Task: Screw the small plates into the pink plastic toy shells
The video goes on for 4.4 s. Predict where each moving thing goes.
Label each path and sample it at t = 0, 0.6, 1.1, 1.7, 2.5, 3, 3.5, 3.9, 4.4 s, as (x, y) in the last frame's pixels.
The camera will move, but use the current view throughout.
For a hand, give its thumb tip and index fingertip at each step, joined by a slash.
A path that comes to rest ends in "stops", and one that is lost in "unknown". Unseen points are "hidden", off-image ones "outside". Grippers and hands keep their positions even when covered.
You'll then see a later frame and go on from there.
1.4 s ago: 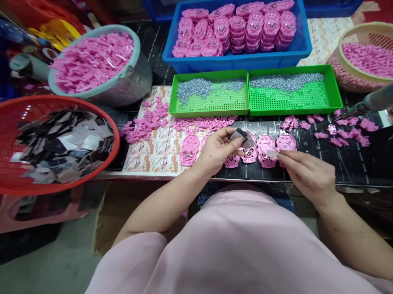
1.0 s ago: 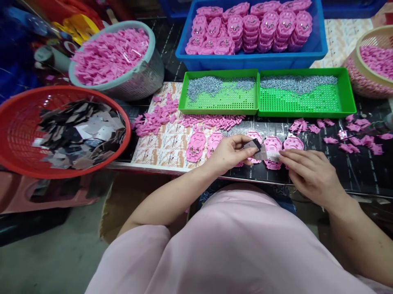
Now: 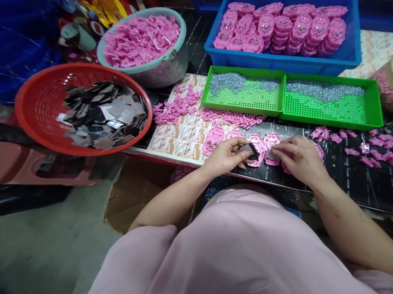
small black plate: (252, 153) (262, 152) (252, 154) stops
small black plate: hidden (243, 144) (244, 151) (250, 147) (235, 150) (233, 147) stops
small grey plate: hidden (234, 144) (231, 148) (216, 149) hidden hidden (212, 144) stops
left hand: (257, 153)/(250, 147) (246, 147)/(241, 143) (242, 151)/(239, 145) (223, 151)/(226, 143) (205, 146)/(213, 145) (206, 151)/(213, 147) (309, 167)/(309, 161) (310, 163)/(306, 157) (310, 158)/(305, 154)
right hand: (274, 150)/(272, 149) (269, 152)/(266, 146) (257, 154)/(256, 146) (258, 155)/(251, 150) (243, 153)/(237, 148) (249, 158)/(245, 153) unknown

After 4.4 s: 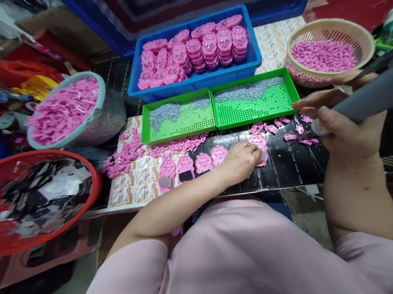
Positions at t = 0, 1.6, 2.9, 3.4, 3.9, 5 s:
grey electric screwdriver: (359, 104) (316, 116) (342, 129) (328, 123) (331, 42) (322, 122)
left hand: (260, 158)/(258, 155) (261, 147)/(260, 140) (264, 157)/(259, 153) (265, 157)/(258, 156) (261, 158)/(258, 157) (262, 146)/(257, 143)
right hand: (315, 117)/(335, 86) (360, 53)/(340, 55) (297, 125)/(309, 101) (281, 123)/(288, 116) (300, 27)/(312, 14) (356, 78)/(344, 57)

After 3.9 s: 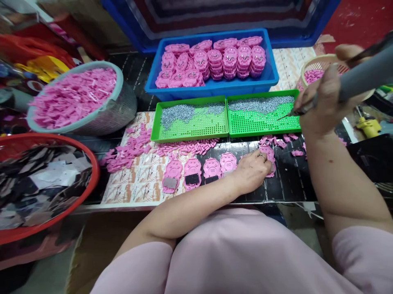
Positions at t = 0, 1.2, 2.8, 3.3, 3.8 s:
grey electric screwdriver: (355, 80) (353, 147) hidden (367, 165) (375, 172)
left hand: (269, 169)/(265, 168) (273, 158)/(268, 155) (266, 167)/(265, 168) (270, 169)/(266, 168) (272, 170)/(268, 168)
right hand: (333, 65)/(338, 54) outside/(378, 98) unknown

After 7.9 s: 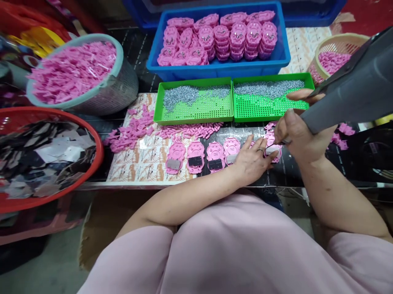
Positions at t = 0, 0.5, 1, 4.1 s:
grey electric screwdriver: hidden hidden (363, 114) (327, 45)
pink plastic toy shell: (274, 149) (282, 150) stops
pink plastic toy shell: hidden (252, 157) (257, 145) (256, 141)
left hand: (272, 164)/(276, 153) (256, 154)/(256, 148) (257, 153)/(255, 149) (259, 151)/(255, 149)

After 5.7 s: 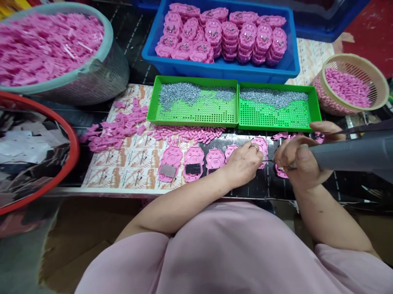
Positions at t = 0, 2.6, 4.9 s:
grey electric screwdriver: (347, 155) (369, 82) hidden
pink plastic toy shell: (260, 151) (260, 151) (269, 156)
left hand: (258, 161)/(256, 160) (260, 169)/(259, 159) (258, 159)/(267, 150)
right hand: (296, 151)/(320, 126) (341, 67)/(344, 74) unknown

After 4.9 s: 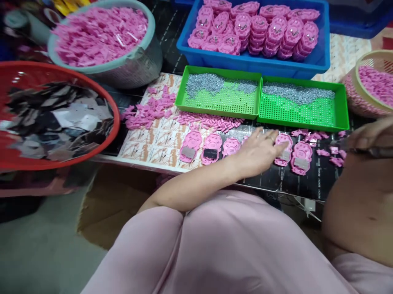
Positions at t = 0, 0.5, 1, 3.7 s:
grey electric screwdriver: hidden (363, 156) outside (367, 48)
left hand: (273, 151)/(283, 143) (250, 163)/(247, 156) (255, 147)/(256, 144) (257, 148)/(256, 145)

